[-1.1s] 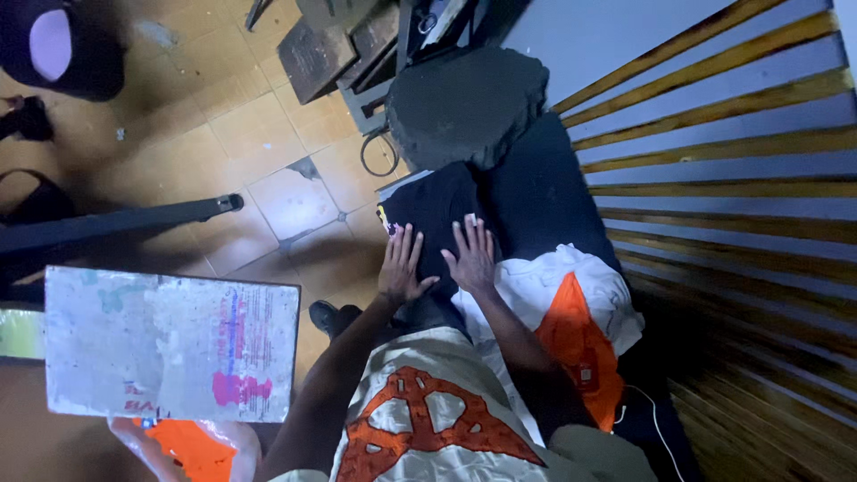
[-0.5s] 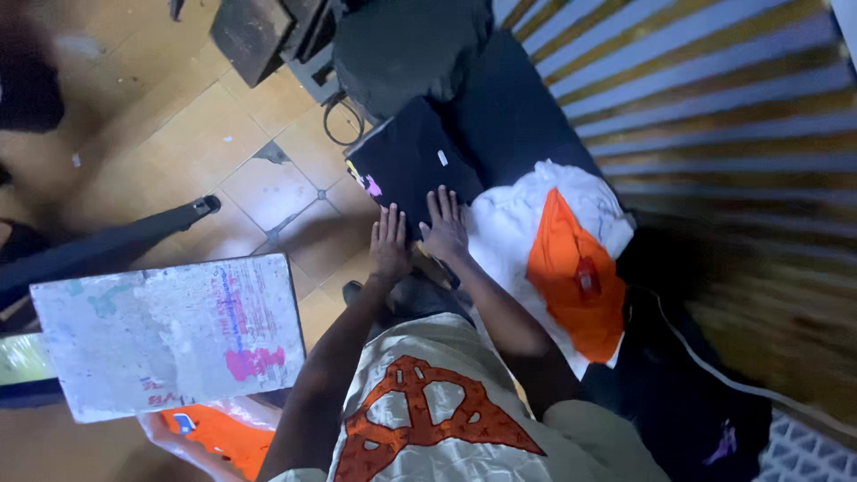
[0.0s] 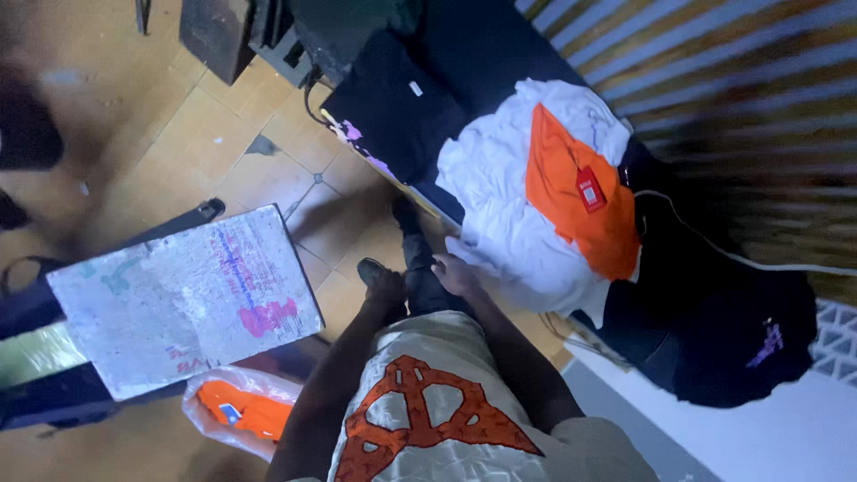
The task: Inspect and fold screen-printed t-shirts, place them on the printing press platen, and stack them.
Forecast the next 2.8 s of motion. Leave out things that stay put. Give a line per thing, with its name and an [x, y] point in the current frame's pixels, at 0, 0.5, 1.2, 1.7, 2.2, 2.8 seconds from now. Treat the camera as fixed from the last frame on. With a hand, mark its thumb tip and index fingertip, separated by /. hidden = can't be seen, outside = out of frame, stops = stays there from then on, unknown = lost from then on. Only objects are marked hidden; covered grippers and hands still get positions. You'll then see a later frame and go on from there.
orange t-shirt: [581, 195] [581, 195] [576, 210] [557, 206] [537, 212] [529, 201]
left hand: [410, 290]/[404, 274] [461, 272]/[450, 265] [592, 243]/[578, 217] [536, 189]/[533, 194] [564, 250]/[548, 208] [454, 228]/[458, 235]
right hand: [430, 265]/[431, 254] [534, 243]/[533, 233] [623, 209]/[616, 203] [645, 184]/[637, 179] [581, 211]/[581, 187] [557, 293]/[537, 250]

